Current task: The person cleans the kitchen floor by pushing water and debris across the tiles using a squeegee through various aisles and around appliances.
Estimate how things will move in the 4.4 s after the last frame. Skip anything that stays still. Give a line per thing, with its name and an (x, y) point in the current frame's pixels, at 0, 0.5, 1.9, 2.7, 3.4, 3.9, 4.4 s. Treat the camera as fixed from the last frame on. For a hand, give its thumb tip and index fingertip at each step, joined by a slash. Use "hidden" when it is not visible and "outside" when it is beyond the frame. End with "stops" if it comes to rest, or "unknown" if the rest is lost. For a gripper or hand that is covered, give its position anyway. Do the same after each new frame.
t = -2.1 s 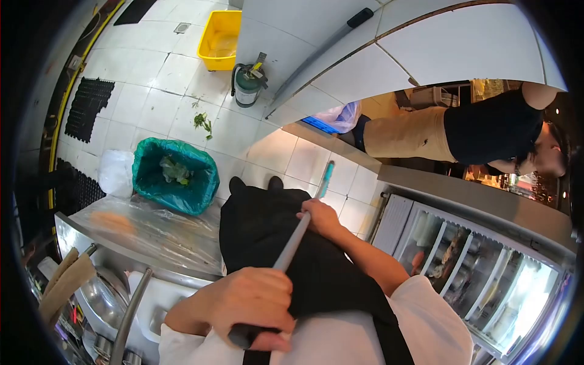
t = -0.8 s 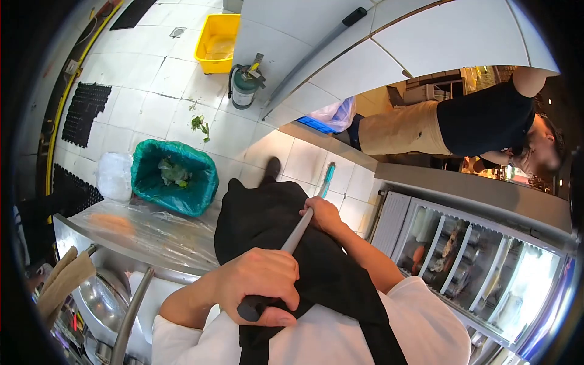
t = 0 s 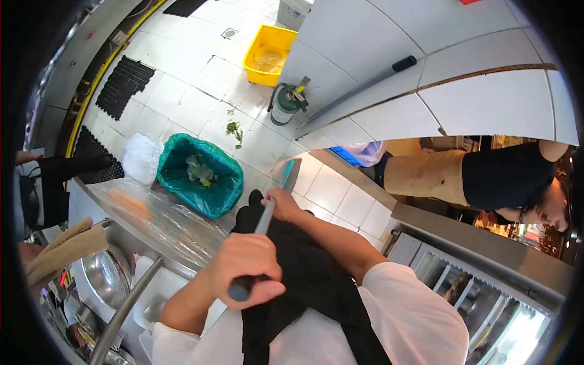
grey-handled floor brush with teal head: (270, 206) (238, 126) outside outside outside hidden outside
left hand: (282, 286)/(271, 280) (286, 182)/(275, 177) (146, 28)/(138, 28) (157, 56)/(156, 63) outside outside outside
right hand: (261, 201)/(266, 199) (226, 133)/(230, 131) outside outside outside unknown

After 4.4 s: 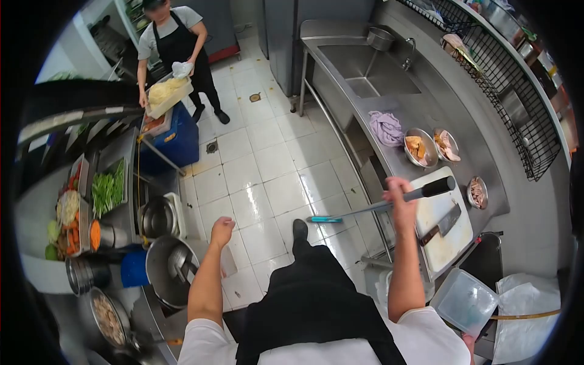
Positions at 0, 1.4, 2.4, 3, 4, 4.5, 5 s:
grey-handled floor brush with teal head: (391, 202) (280, 125) (241, 49) (249, 32) (180, 29) (151, 37) (124, 53)
left hand: (233, 223)/(233, 223) (277, 87)/(292, 94) (230, 14)/(239, 15) (224, 55)/(224, 58) (170, 14)/(167, 14) (136, 19)/(138, 22) (121, 32)/(120, 36)
right hand: (393, 180)/(390, 178) (268, 116)/(273, 118) (241, 71)/(243, 74) (239, 35)/(239, 37) (173, 34)/(175, 34) (159, 55)/(159, 56) (131, 69)/(130, 69)

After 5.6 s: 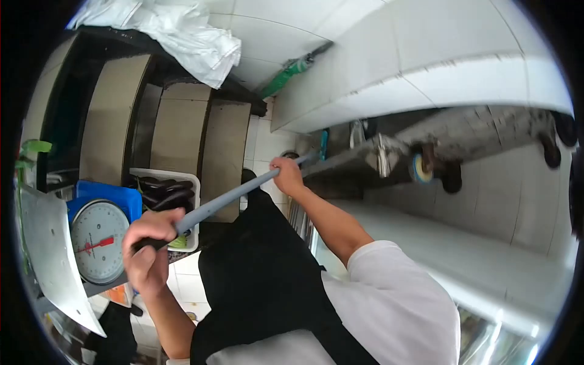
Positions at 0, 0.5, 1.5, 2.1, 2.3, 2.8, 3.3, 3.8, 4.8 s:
grey-handled floor brush with teal head: (266, 177) (300, 150) (278, 140) (281, 146) (303, 143) (316, 146) (314, 195) (324, 182) (326, 172)
left hand: (150, 255)/(165, 237) (257, 157)/(260, 152) (219, 148)/(217, 136) (241, 151)/(247, 136) (261, 148)/(266, 142) (314, 168)/(310, 146) (328, 244)/(337, 230) (349, 229)/(346, 221) (356, 192)/(354, 182)
right hand: (274, 168)/(272, 166) (308, 156)/(313, 149) (273, 146)/(278, 145) (276, 148)/(280, 149) (304, 143)/(309, 138) (308, 144)/(319, 136) (302, 193)/(306, 187) (313, 170)/(319, 163) (310, 158)/(305, 152)

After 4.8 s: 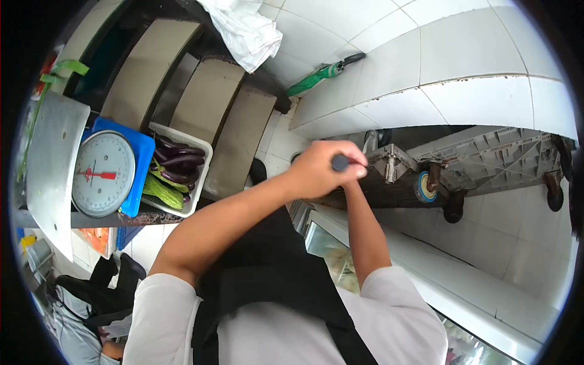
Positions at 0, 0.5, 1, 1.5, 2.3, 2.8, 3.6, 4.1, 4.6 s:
grey-handled floor brush with teal head: (336, 162) (321, 151) (327, 146) (287, 157) (248, 227) (268, 236) (273, 250) (294, 192) (304, 175)
left hand: (363, 170)/(362, 163) (344, 139)/(343, 138) (372, 113)/(365, 106) (308, 147)/(307, 142) (234, 316)/(229, 303) (270, 309)/(264, 301) outside/(260, 359) (269, 349)/(276, 320) (353, 250)/(326, 222)
right hand: (323, 154)/(319, 147) (302, 148)/(304, 147) (298, 143)/(304, 141) (270, 152)/(273, 151) (232, 192)/(241, 195) (245, 207)/(251, 210) (247, 210)/(256, 213) (257, 179)/(267, 181) (262, 171)/(272, 174)

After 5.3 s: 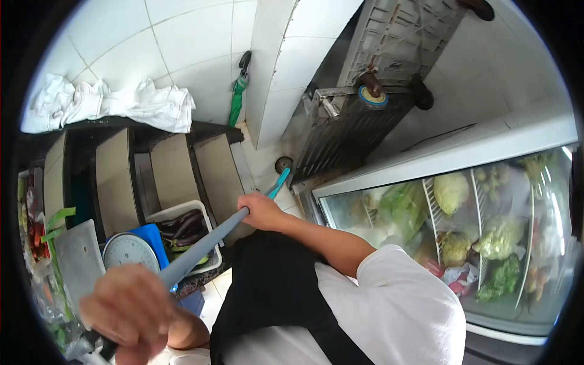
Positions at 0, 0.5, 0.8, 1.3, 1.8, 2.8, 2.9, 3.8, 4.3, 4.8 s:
grey-handled floor brush with teal head: (243, 214) (282, 170) (290, 165) (248, 170) (240, 77) (231, 53) (233, 46) (248, 60) (252, 85) (254, 126)
left hand: outside/(129, 330) (316, 123)/(308, 121) (344, 165)/(345, 130) (286, 322)/(280, 275) outside outside outside (262, 3)/(252, 11) (275, 18)/(258, 28) (301, 104)/(285, 88)
right hand: (236, 214)/(244, 210) (268, 188)/(270, 184) (282, 192)/(280, 190) (239, 185)/(243, 180) (233, 91)/(241, 93) (225, 87)/(230, 86) (224, 79)/(229, 78) (225, 84)/(225, 74) (235, 112)/(228, 105) (256, 145)/(252, 134)

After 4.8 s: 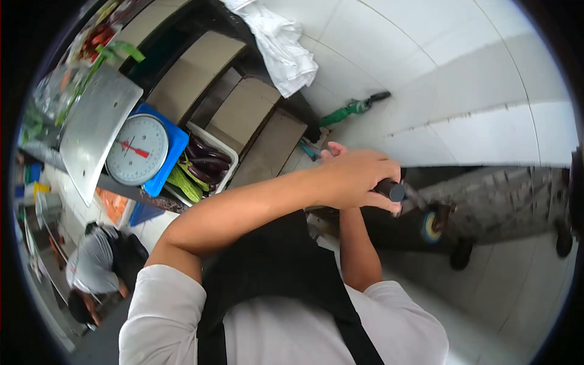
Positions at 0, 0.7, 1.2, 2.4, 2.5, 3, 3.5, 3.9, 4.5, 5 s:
grey-handled floor brush with teal head: (338, 166) (296, 257) (296, 245) (283, 274) (279, 280) (275, 320) (271, 314) (278, 324) (280, 330) (251, 350)
left hand: (389, 208)/(392, 178) (301, 265)/(308, 267) (296, 246)/(310, 242) (285, 260)/(290, 260) (282, 265)/(284, 263) (274, 311)/(276, 312) (272, 305)/(275, 305) (291, 314)/(289, 311) (283, 327)/(285, 328) (245, 348)/(247, 350)
right hand: (322, 172)/(327, 161) (298, 320)/(299, 317) (297, 280)/(297, 279) (266, 318)/(266, 318) (262, 327)/(263, 327) outside outside outside outside outside

